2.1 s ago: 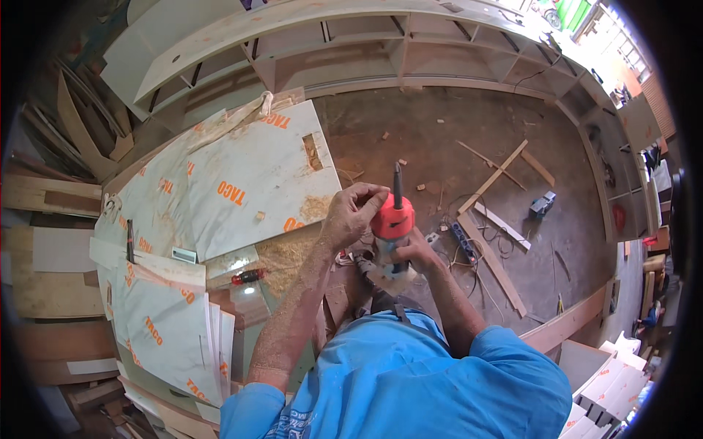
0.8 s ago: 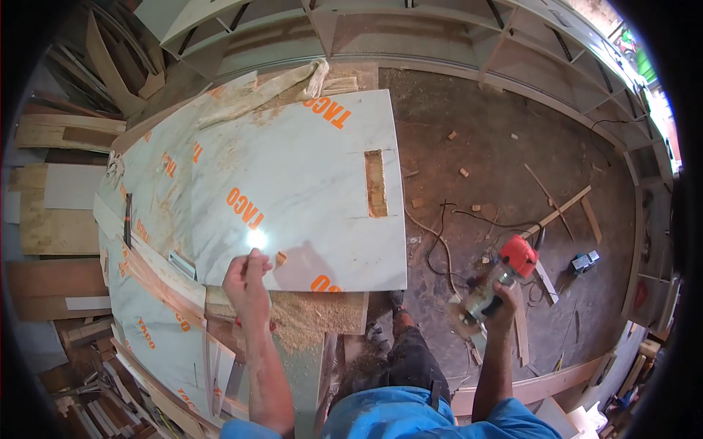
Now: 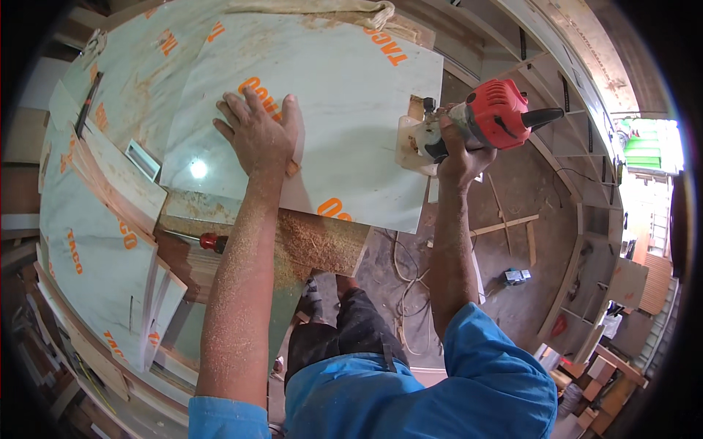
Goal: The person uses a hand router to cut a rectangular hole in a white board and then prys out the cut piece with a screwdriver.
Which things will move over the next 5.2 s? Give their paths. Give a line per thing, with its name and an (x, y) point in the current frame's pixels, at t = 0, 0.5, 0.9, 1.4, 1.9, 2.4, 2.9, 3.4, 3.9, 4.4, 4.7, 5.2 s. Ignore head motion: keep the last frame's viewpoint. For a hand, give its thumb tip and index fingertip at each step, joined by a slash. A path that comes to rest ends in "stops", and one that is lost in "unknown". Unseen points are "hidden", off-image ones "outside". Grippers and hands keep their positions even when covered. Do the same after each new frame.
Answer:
red and silver hand router: (475, 123) (464, 125) (464, 116) (463, 114) (459, 116) (459, 107) (454, 110) (458, 94) (456, 96) (453, 65) (465, 91) (463, 99)
right hand: (442, 121)/(463, 109) (433, 121)/(457, 106) (435, 113)/(456, 98) (436, 113)/(451, 100) (437, 112)/(451, 99) (434, 101)/(448, 92) (428, 109)/(443, 95) (437, 92)/(446, 84) (432, 94)/(448, 81) (431, 59)/(452, 49) (439, 88)/(458, 77) (441, 95)/(455, 83)

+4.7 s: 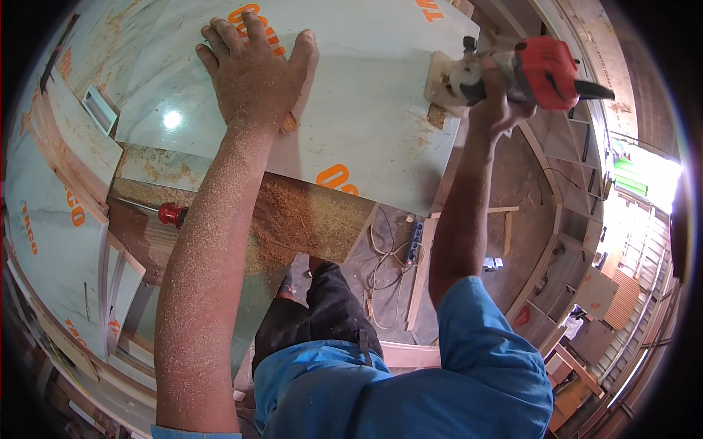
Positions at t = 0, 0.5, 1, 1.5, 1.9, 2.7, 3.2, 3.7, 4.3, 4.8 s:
red and silver hand router: (514, 77) (510, 85) (507, 45) (512, 50) (512, 48) (515, 69) (507, 124) (520, 67) (505, 83) (505, 59)
right hand: (485, 64)/(508, 59) (487, 72)/(505, 65) (484, 33)/(507, 27) (489, 36)/(508, 32) (490, 35)/(508, 30) (489, 55)/(506, 51) (476, 108)/(510, 96) (497, 51)/(521, 49) (471, 71)/(494, 59) (476, 44)/(504, 40)

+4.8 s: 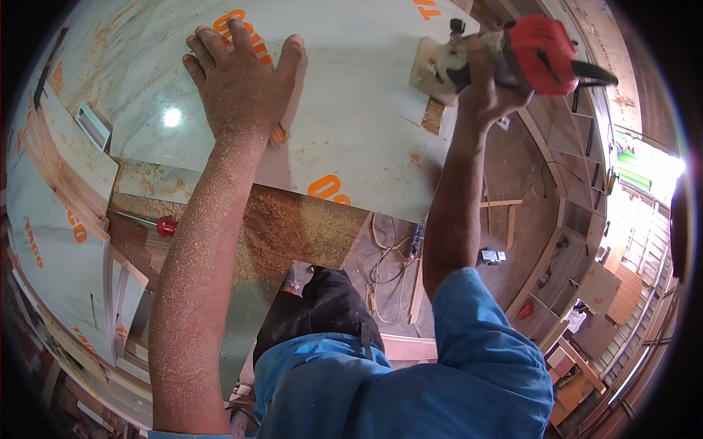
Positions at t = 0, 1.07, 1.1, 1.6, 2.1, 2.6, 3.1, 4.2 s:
red and silver hand router: (507, 60) (567, 114) (569, 122) (463, 230) (450, 220) (454, 291) (296, 357) (164, 308)
left hand: (297, 44)/(229, 17) (287, 47)/(233, 16) (285, 48)/(231, 16) (265, 53)/(213, 23) (271, 50)/(230, 29) (493, 297)/(486, 275) (239, 406)/(225, 394) (253, 372)/(263, 375)
right hand: (476, 44)/(506, 40) (552, 95)/(569, 94) (560, 108)/(575, 106) (474, 222)/(468, 216) (461, 216)/(454, 214) (433, 342)/(452, 286) (289, 405)/(284, 376) (121, 118)/(133, 115)

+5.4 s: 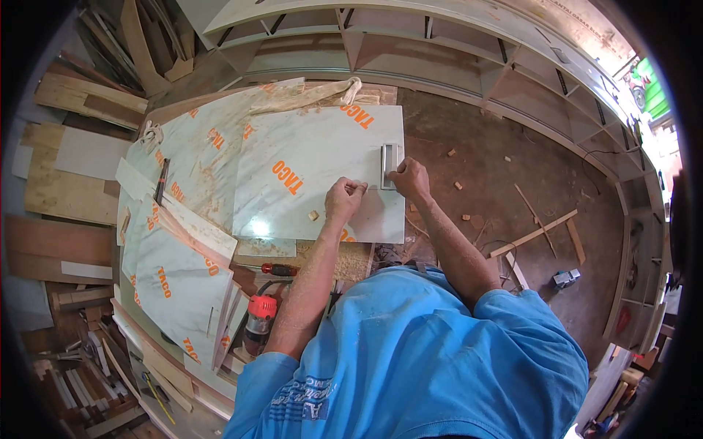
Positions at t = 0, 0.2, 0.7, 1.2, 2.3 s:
rectangular metal recessed handle: (389, 166) (386, 167) (384, 169) (384, 169) (246, 211)
left hand: (365, 185)/(356, 187) (367, 187)/(356, 188) (375, 184)/(359, 189) (381, 186)/(360, 188) (262, 208)/(252, 215)
right hand: (390, 175)/(400, 175) (388, 175)/(397, 173) (398, 162)/(412, 167) (383, 160)/(393, 164) (431, 207)/(428, 217)

